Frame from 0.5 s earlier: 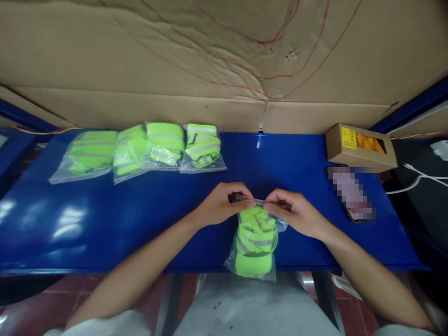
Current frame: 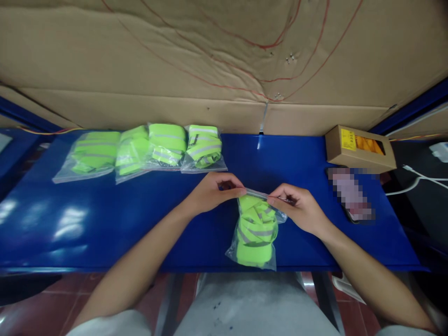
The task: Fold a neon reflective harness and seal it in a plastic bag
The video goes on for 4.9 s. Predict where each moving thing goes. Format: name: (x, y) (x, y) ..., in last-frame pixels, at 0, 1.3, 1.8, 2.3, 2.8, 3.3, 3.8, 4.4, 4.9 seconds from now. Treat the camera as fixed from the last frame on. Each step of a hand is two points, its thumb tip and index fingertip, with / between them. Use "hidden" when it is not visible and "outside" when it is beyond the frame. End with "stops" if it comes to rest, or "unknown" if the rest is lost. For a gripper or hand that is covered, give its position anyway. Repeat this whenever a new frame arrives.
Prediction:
neon harness in clear zip bag: (255, 231) (251, 220) (256, 200) (255, 192) (263, 206) (238, 194) (238, 194) (265, 165) (310, 152)
left hand: (249, 192)/(244, 192) (247, 190)/(240, 188) (241, 178)/(243, 169) (254, 202)/(245, 159) (243, 193)/(255, 184) (209, 170)/(222, 147) (217, 160)/(212, 141) (270, 177)/(267, 152) (314, 165)/(316, 145)
right hand: (268, 200)/(268, 203) (268, 201)/(263, 196) (260, 214)/(253, 193) (263, 201)/(259, 185) (276, 199)/(268, 174) (259, 207)/(251, 185) (246, 209)/(240, 189) (235, 254)/(247, 253) (239, 252)/(245, 251)

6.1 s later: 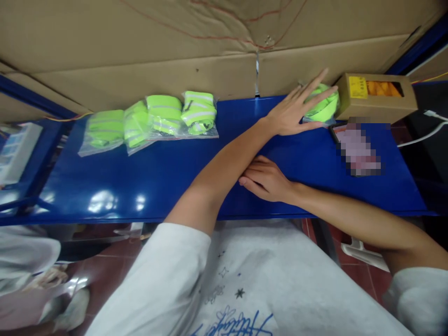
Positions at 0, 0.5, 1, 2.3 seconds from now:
left hand: (324, 126)/(334, 89) (244, 117)/(234, 78) (260, 138)/(250, 111) unknown
right hand: (239, 182)/(245, 187) (271, 133)/(275, 106) (251, 105)/(233, 140) (242, 111)/(243, 126)

